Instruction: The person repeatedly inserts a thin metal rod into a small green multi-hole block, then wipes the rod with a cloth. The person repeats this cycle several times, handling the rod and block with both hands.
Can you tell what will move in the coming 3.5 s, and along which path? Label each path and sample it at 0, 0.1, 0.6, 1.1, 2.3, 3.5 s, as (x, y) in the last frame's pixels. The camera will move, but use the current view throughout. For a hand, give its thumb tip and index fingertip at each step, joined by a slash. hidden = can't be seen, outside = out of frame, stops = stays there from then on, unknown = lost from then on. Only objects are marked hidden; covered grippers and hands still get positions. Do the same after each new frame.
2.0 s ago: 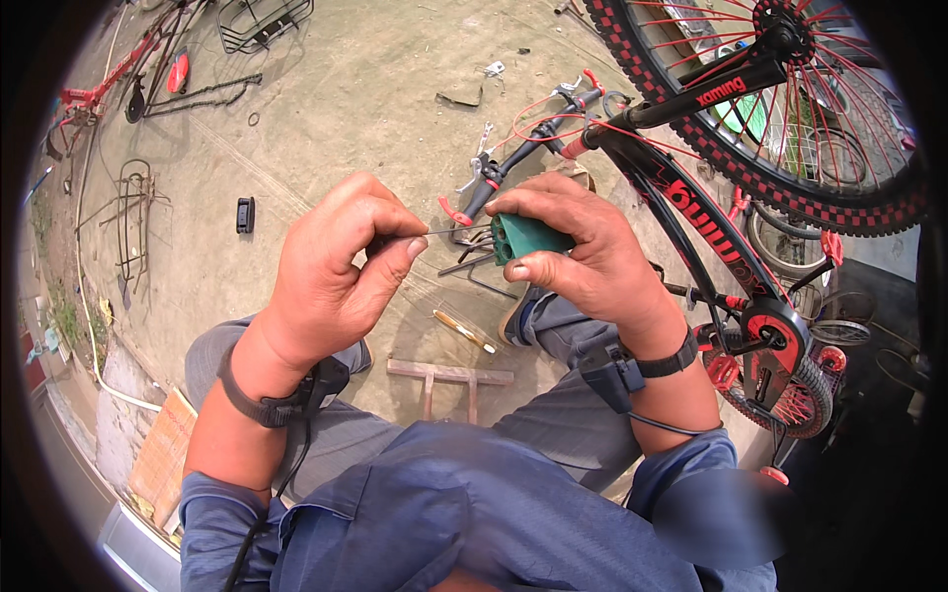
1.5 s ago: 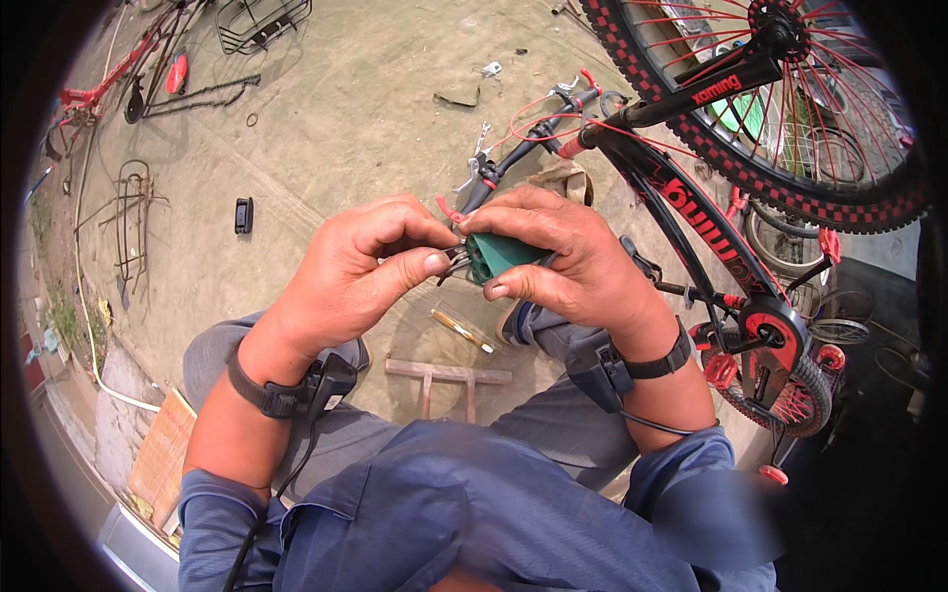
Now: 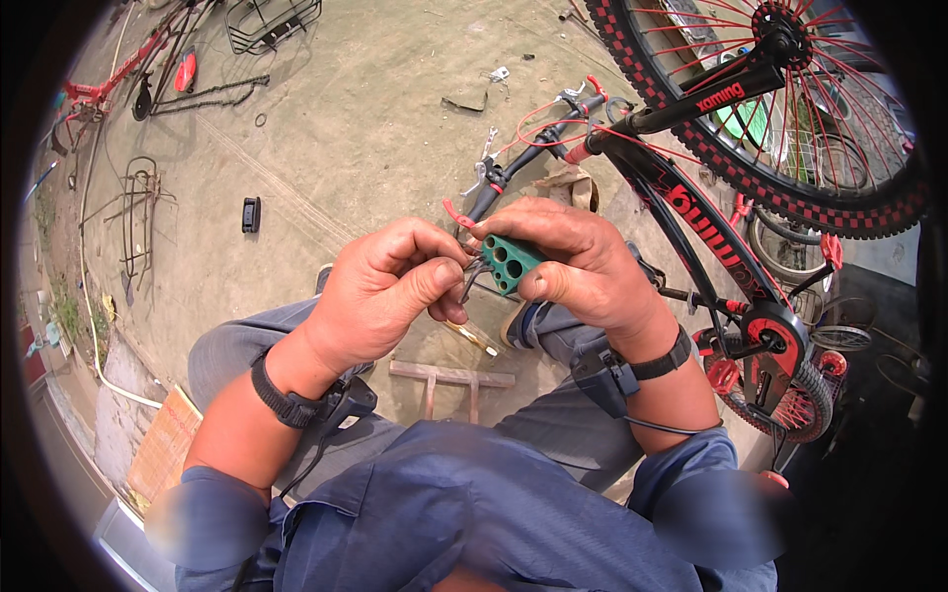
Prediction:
green hex key holder: (511, 263) (506, 270) (509, 261) (496, 263) (499, 241) (517, 255)
left hand: (446, 263)/(456, 261) (441, 256)/(452, 250) (444, 249)/(453, 256) (445, 250)/(454, 257) (448, 249)/(436, 239) (458, 254)/(468, 242)
right hand: (522, 298)/(480, 232) (521, 299)/(479, 234) (530, 241)/(470, 245) (508, 238)/(459, 244) (508, 216)/(470, 220) (542, 192)/(478, 226)

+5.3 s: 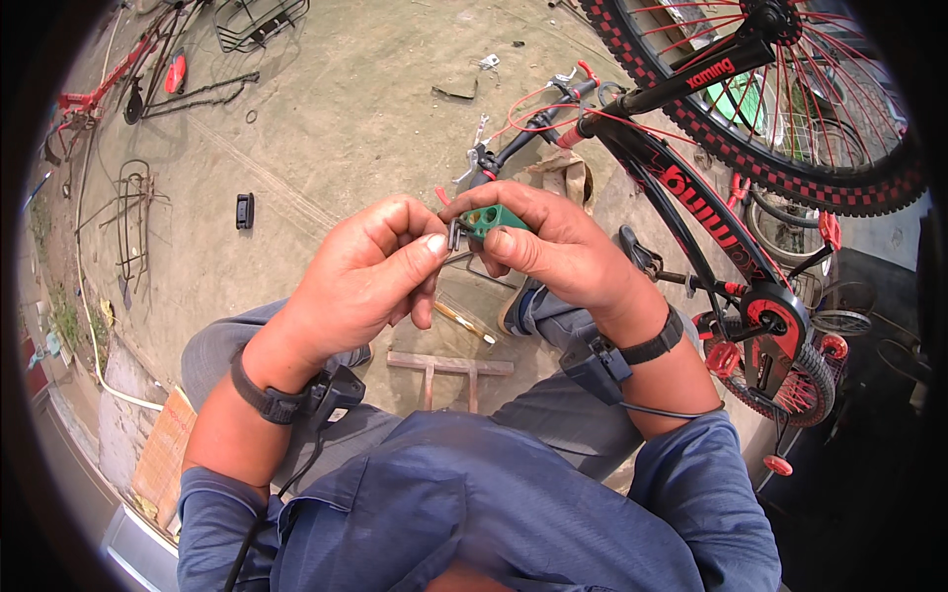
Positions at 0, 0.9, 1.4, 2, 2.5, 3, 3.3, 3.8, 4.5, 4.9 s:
green hex key holder: (490, 225) (490, 243) (481, 256) (490, 255) (493, 259) (496, 253) (498, 251) (494, 267) stops
left hand: (442, 238)/(446, 248) (434, 237)/(445, 237) (434, 246)/(444, 249) (434, 244)/(438, 249) (433, 250)/(440, 251) (435, 250)/(440, 238) (439, 260)/(443, 219) (438, 255)/(440, 243) (434, 260)/(438, 246) (432, 263)/(439, 247)
right hand: (481, 243)/(451, 221) (474, 290)/(458, 224) (470, 304)/(448, 236) (478, 304)/(451, 233) (481, 311)/(465, 237) (487, 303)/(468, 226) (490, 300)/(470, 222) (489, 320)/(464, 248) stops

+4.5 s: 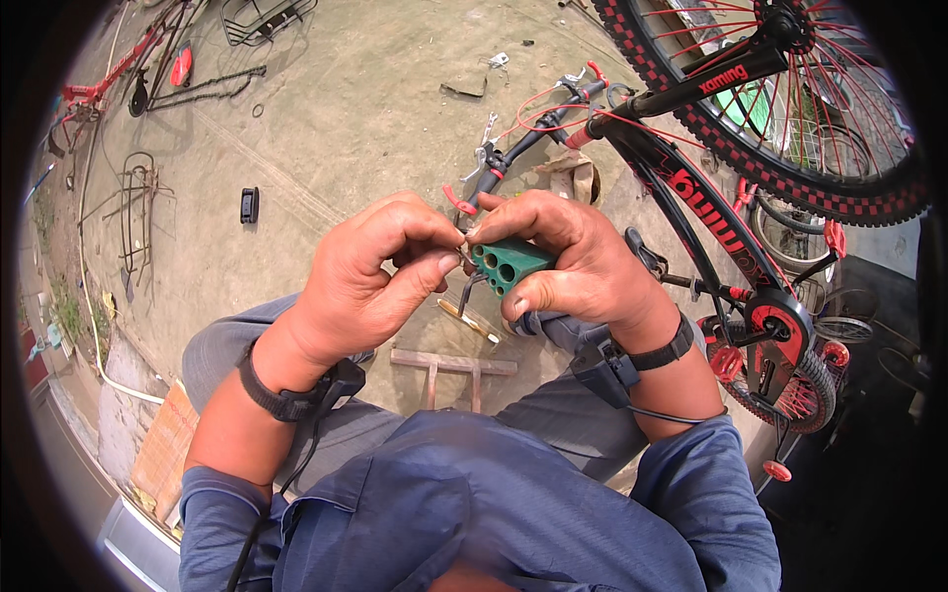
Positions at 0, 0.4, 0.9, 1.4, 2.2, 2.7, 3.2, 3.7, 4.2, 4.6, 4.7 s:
green hex key holder: (508, 265) (504, 269) (502, 276) (502, 250) (503, 260) (507, 269) (506, 276) (502, 266) (494, 264) stops
left hand: (445, 260)/(449, 246) (442, 263)/(451, 248) (442, 277)/(446, 263) (440, 268)/(441, 240) (441, 266)/(447, 248) (447, 275)/(457, 256) (449, 287)/(457, 271) (450, 267)/(448, 239) (441, 232)/(446, 241) stops
right hand: (502, 320)/(480, 246) (501, 317)/(473, 248) (510, 330)/(469, 245) (499, 283)/(473, 224) (499, 301)/(474, 231) (499, 326)/(480, 247) (494, 339)/(475, 260) (489, 311)/(477, 246) (480, 293)/(475, 242) stops

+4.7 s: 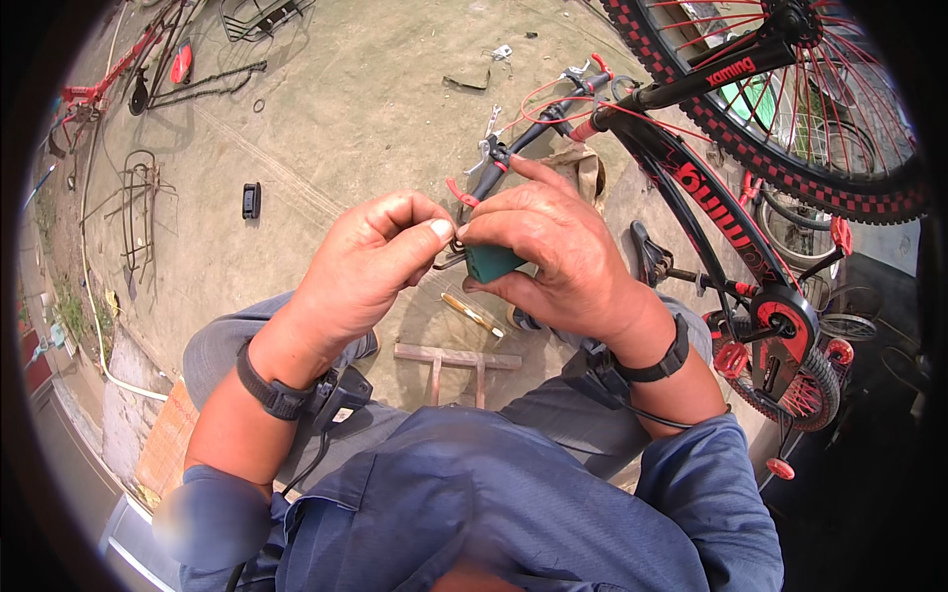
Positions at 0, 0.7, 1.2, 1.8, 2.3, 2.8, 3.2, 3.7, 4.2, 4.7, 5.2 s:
green hex key holder: (492, 260) (505, 234) (499, 237) (488, 246) (484, 247) (477, 242) (471, 241) (478, 241) (478, 240) (478, 240) (474, 233)
left hand: (443, 221)/(453, 232) (449, 221)/(449, 250) (448, 228)/(445, 238) (458, 232)/(450, 247) (452, 230)/(450, 235) (449, 231)/(443, 224) (450, 248)/(439, 249) (462, 254)/(457, 245) (460, 256)/(446, 252) (453, 246)/(451, 235) (436, 228)/(438, 207)
right hand: (483, 283)/(474, 237) (489, 250)/(487, 206) (484, 259)/(481, 209) (475, 269)/(470, 219) (479, 263)/(473, 223) (485, 256)/(473, 213) (478, 249)/(473, 224) (483, 243)/(476, 224) (479, 248)/(471, 226) (478, 242)/(478, 220) (471, 252)/(478, 206)

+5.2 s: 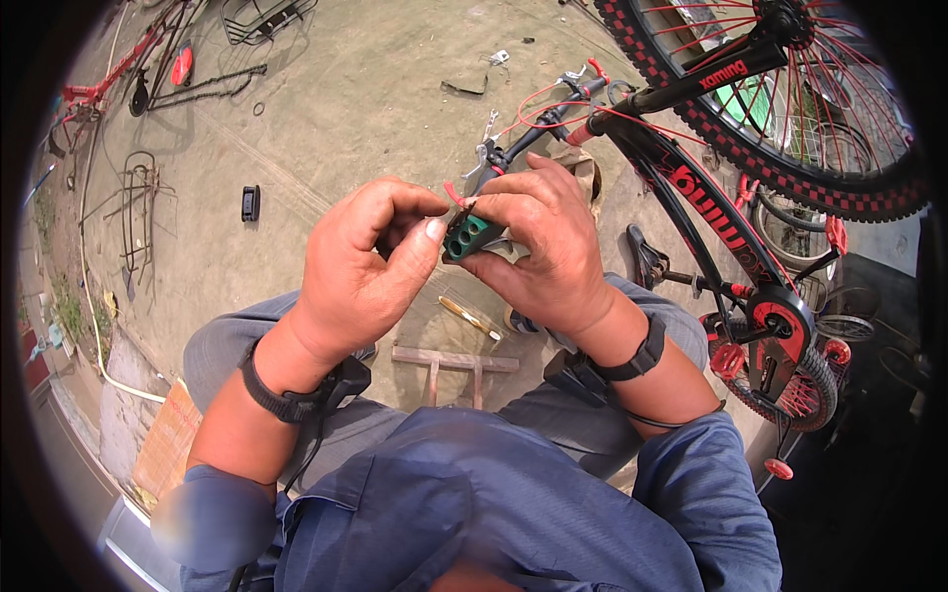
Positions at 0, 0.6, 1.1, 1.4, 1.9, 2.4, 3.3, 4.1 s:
green hex key holder: (471, 234) (475, 219) (476, 209) (476, 210) (482, 205) (532, 168) (514, 181) (422, 192)
left hand: (435, 228)/(437, 208) (424, 211)/(430, 203) (421, 211)/(427, 202) (420, 209)/(426, 201) (413, 205)/(419, 194) (385, 184)/(393, 172) unknown
right hand: (468, 252)/(476, 207) (463, 259)/(482, 196) (459, 252)/(485, 188) (462, 243)/(485, 181) (470, 234)/(480, 178) (522, 184)/(532, 141) (507, 206)/(513, 157) (418, 204)/(422, 161)

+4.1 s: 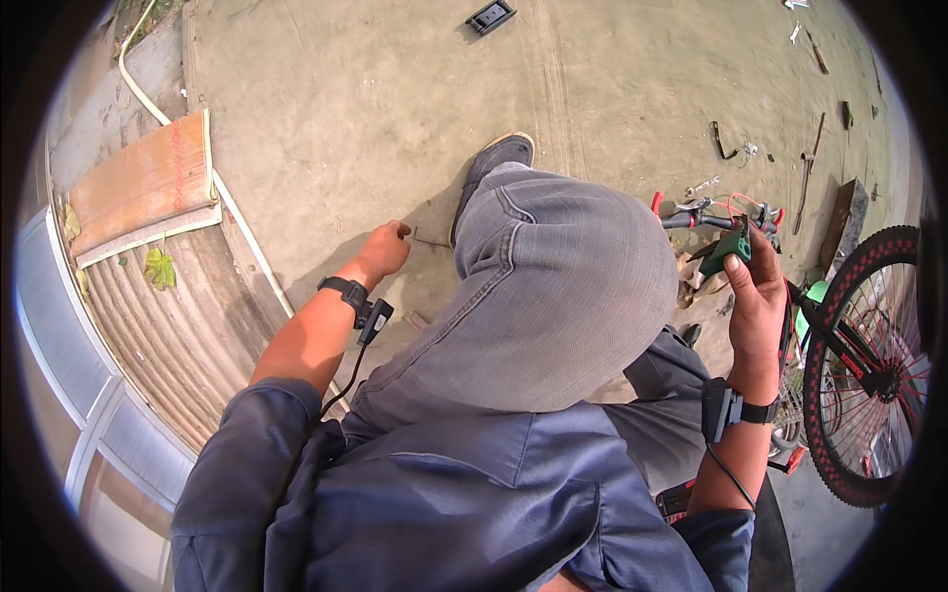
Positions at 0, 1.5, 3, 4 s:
green hex key holder: (729, 249) (712, 209) (767, 344) (763, 351)
long dark hex key: (430, 241) (402, 168) (794, 331) (787, 341)
left hand: (401, 242)/(405, 229) (394, 150)/(388, 142) (812, 313)/(825, 287) (789, 333)/(807, 322)
right hand: (730, 261)/(741, 227) (692, 238)/(720, 179) (748, 350)/(784, 338) (748, 352)/(780, 346)

